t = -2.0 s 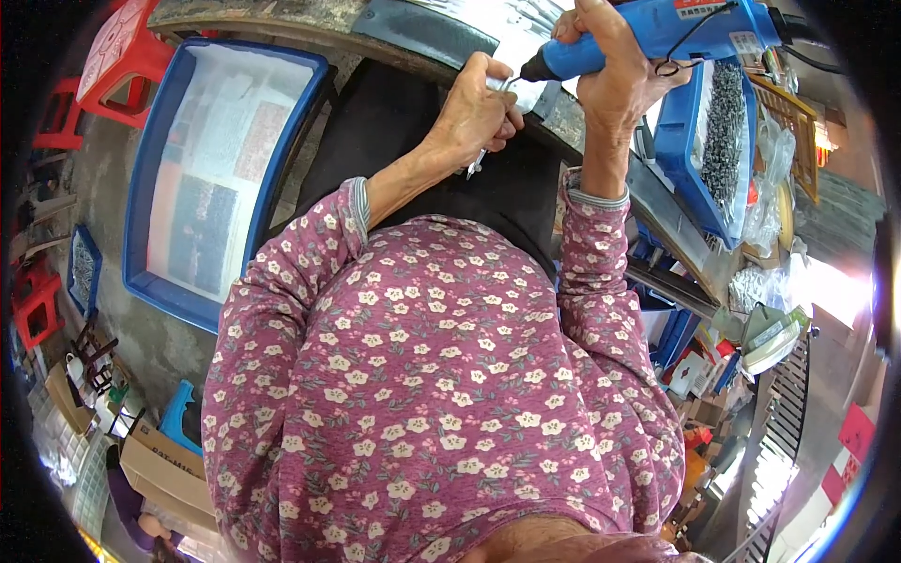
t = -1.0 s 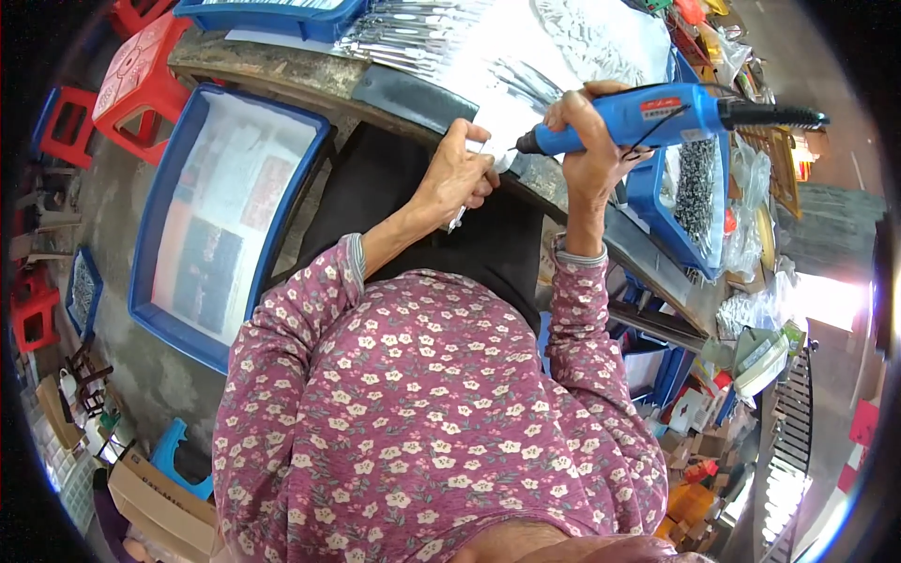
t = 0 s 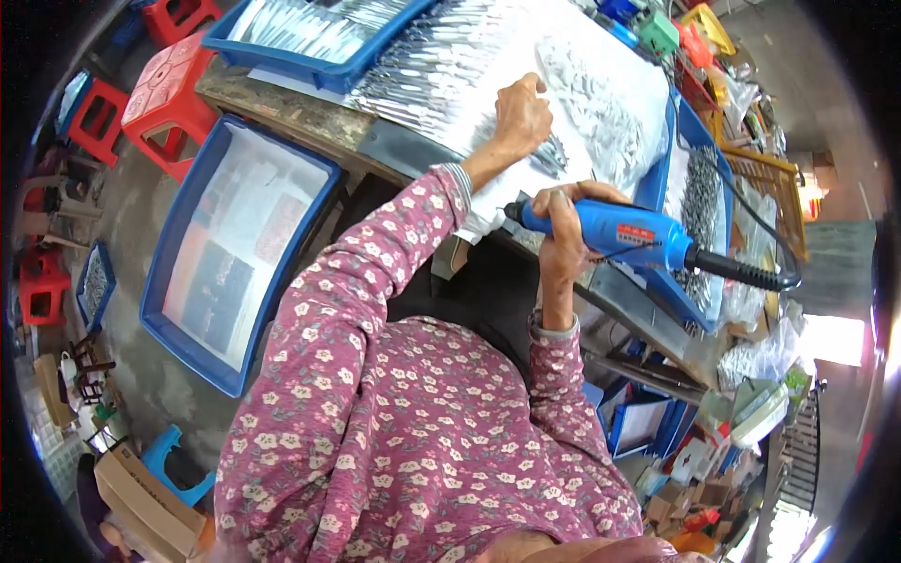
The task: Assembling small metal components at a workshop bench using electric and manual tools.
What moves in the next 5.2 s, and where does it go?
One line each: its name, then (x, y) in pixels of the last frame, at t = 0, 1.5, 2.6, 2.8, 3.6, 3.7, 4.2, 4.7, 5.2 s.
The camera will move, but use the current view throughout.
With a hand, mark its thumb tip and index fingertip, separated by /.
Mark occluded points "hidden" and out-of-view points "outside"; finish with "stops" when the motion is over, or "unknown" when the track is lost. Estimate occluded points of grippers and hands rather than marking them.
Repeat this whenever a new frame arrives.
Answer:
blue electric screwdriver: (617, 231) (616, 219) (631, 178) (622, 176) (604, 166) (594, 167) stops
left hand: (542, 100)/(539, 91) outside (497, 208)/(494, 189) (494, 211)/(489, 195) stops
right hand: (554, 194)/(586, 174) (554, 186)/(588, 161) (584, 153)/(594, 137) (577, 143)/(593, 132) (558, 137)/(575, 127) (591, 166)/(589, 140) (539, 143)/(557, 133) (544, 134)/(564, 126) (590, 159)/(581, 134)

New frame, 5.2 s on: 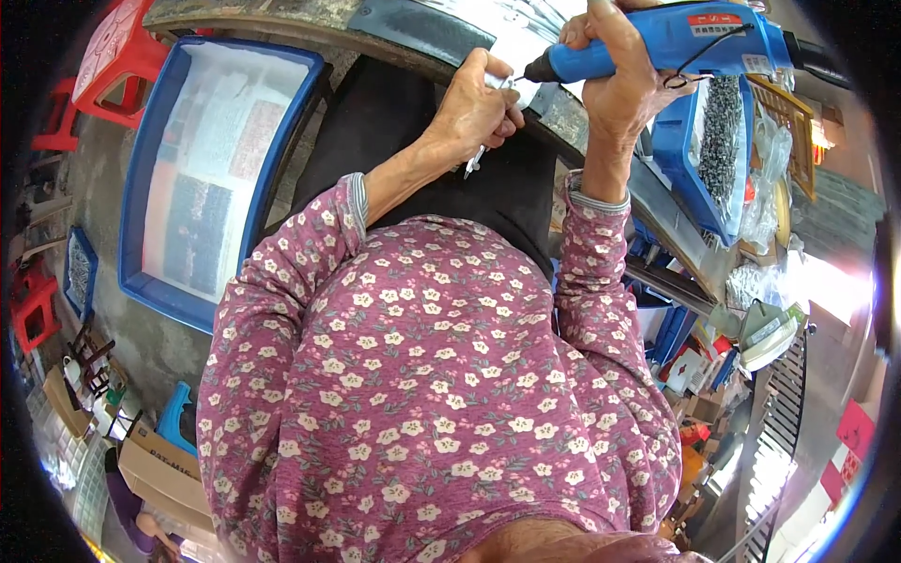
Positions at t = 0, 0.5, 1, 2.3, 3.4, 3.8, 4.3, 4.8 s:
blue electric screwdriver: (673, 41) (666, 36) (651, 21) (671, 133) (674, 126) (675, 122) (672, 116) (679, 93)
left hand: (517, 92)/(508, 78) (521, 90)/(511, 77) (520, 89)/(510, 74) outside outside outside outside (512, 61)/(510, 51)
right hand: (673, 36)/(655, 10) outside outside (606, 82)/(646, 66) (606, 77)/(659, 61) (605, 73)/(657, 57) (605, 68)/(652, 48) (603, 65)/(601, 40)

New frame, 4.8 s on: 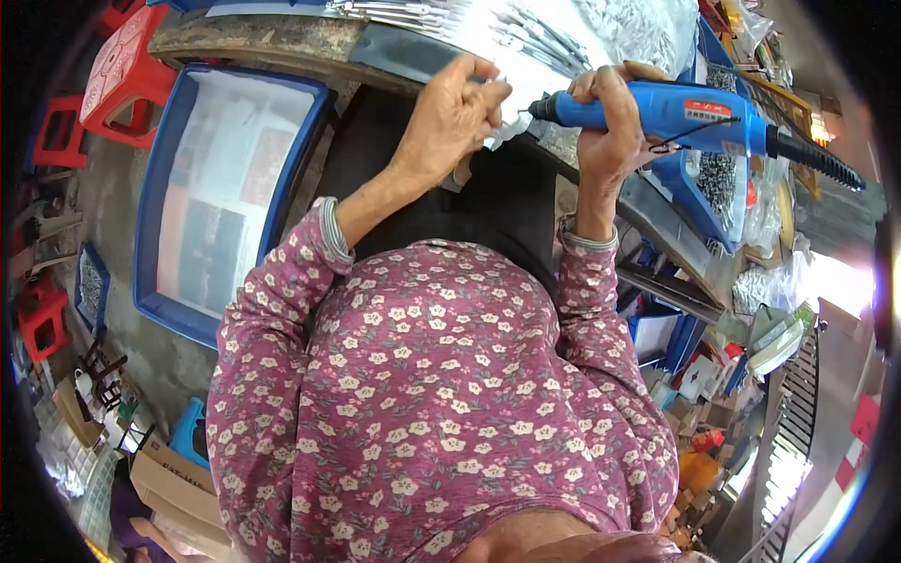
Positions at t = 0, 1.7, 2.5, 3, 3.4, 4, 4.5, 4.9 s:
blue electric screwdriver: (669, 113) (660, 77) (649, 63) (662, 65) (653, 60) (630, 45) (673, 71) (656, 105)
silver metal drawing compass: (486, 93) (485, 154) (487, 150) (492, 151) (488, 152) (484, 153) (488, 150) (476, 117)
left hand: (506, 91)/(505, 80) (512, 121)/(506, 107) (512, 119)/(504, 103) (514, 118)/(508, 105) (514, 119)/(508, 105) (509, 122)/(504, 107) (513, 118)/(506, 103) (498, 108)/(485, 94)
right hand: (594, 90)/(591, 65) (604, 37)/(620, 29) (592, 38)/(608, 28) (585, 19)/(603, 19) (584, 19)/(601, 20) (560, 18)/(579, 21) (583, 57)/(584, 37) (574, 85)/(587, 58)

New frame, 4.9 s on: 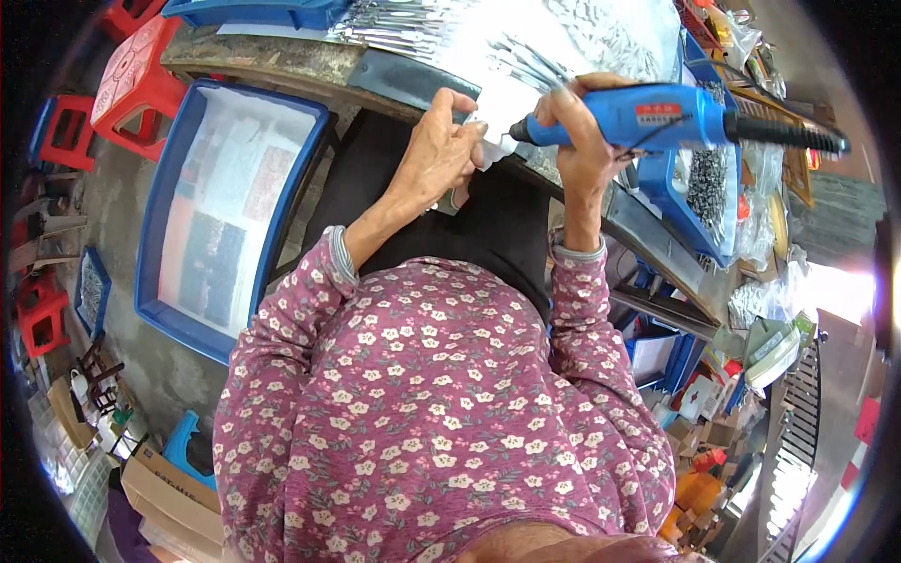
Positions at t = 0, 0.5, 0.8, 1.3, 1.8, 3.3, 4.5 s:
blue electric screwdriver: (633, 117) (648, 177) (644, 184) (640, 177) (639, 170) (660, 114) (625, 81)
left hand: (486, 129)/(475, 116) (598, 26)/(590, 12) (572, 21)/(573, 16) (548, 17)/(541, 16) outside (498, 138)/(490, 122) (501, 143)/(492, 127)
right hand: (556, 103)/(565, 76) (575, 128)/(610, 111) (581, 136)/(618, 122) (579, 131)/(618, 119) (579, 127)/(617, 113) (601, 91)/(615, 68) (567, 58)/(580, 48)

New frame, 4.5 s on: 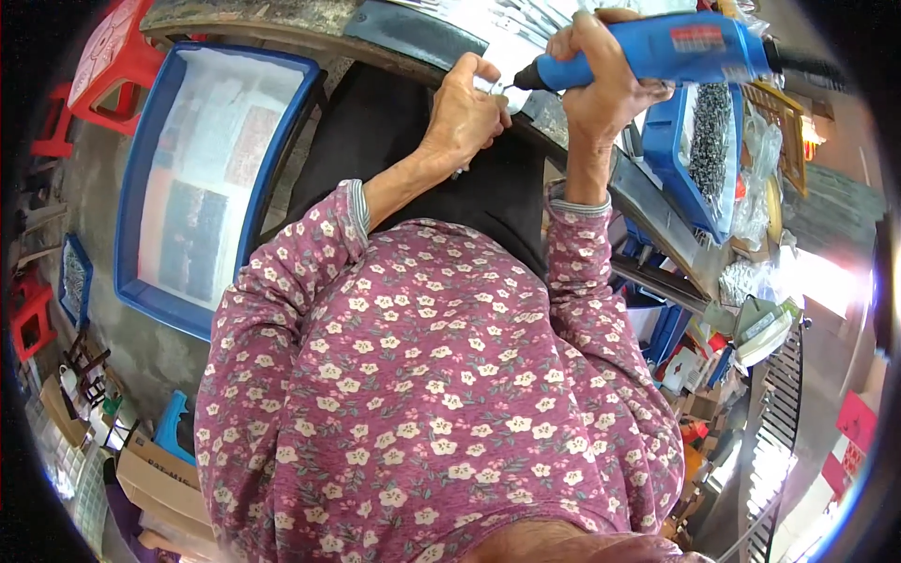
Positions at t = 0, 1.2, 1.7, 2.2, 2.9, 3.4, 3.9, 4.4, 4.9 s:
blue electric screwdriver: (655, 49) (653, 34) (623, 19) (655, 43) (660, 45) (641, 35) (661, 74) (666, 122) (656, 133)
left hand: (506, 102)/(497, 86) (505, 102)/(496, 84) (503, 100)/(494, 84) (500, 105)/(496, 83) (507, 100)/(497, 82) (510, 101)/(503, 83) (498, 98)/(488, 79) outside outside
right hand: (597, 18)/(609, 11) outside outside (575, 34)/(578, 19) (600, 11)/(612, 4) (581, 10)/(597, 9) (595, 49)/(599, 35) (598, 73)/(627, 64) (597, 83)/(631, 72)

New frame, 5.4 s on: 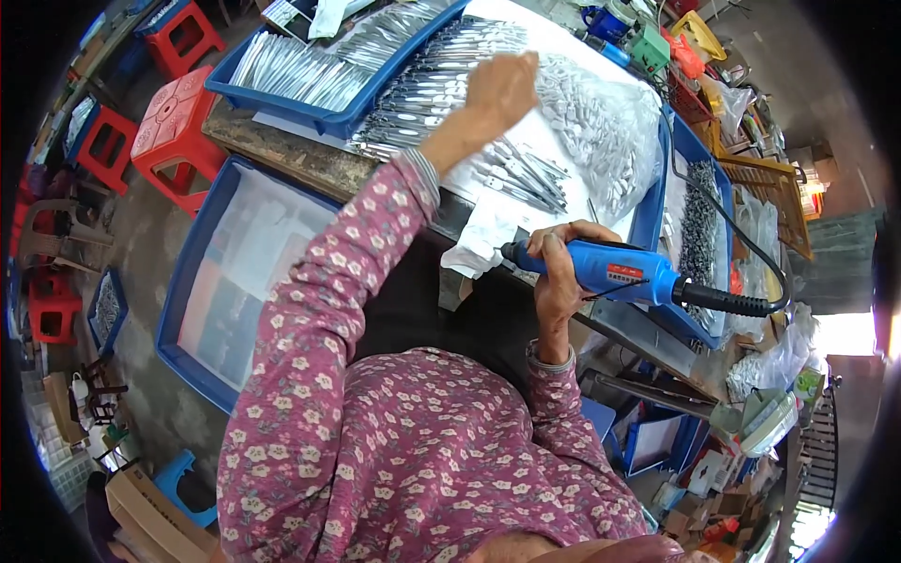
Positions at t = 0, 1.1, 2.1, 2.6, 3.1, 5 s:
blue electric screwdriver: (605, 269) (610, 248) (610, 215) (596, 210) (567, 182) (571, 206)
silver metal drawing compass: hidden (447, 142) (472, 279) stops
left hand: (523, 73)/(522, 76) (471, 148)/(469, 143) (492, 252)/(486, 237) stops
right hand: (552, 235)/(581, 220) (557, 225)/(586, 196) (558, 200)/(561, 175) (537, 209)/(538, 190) (504, 173)/(521, 170) (552, 200)/(552, 179)

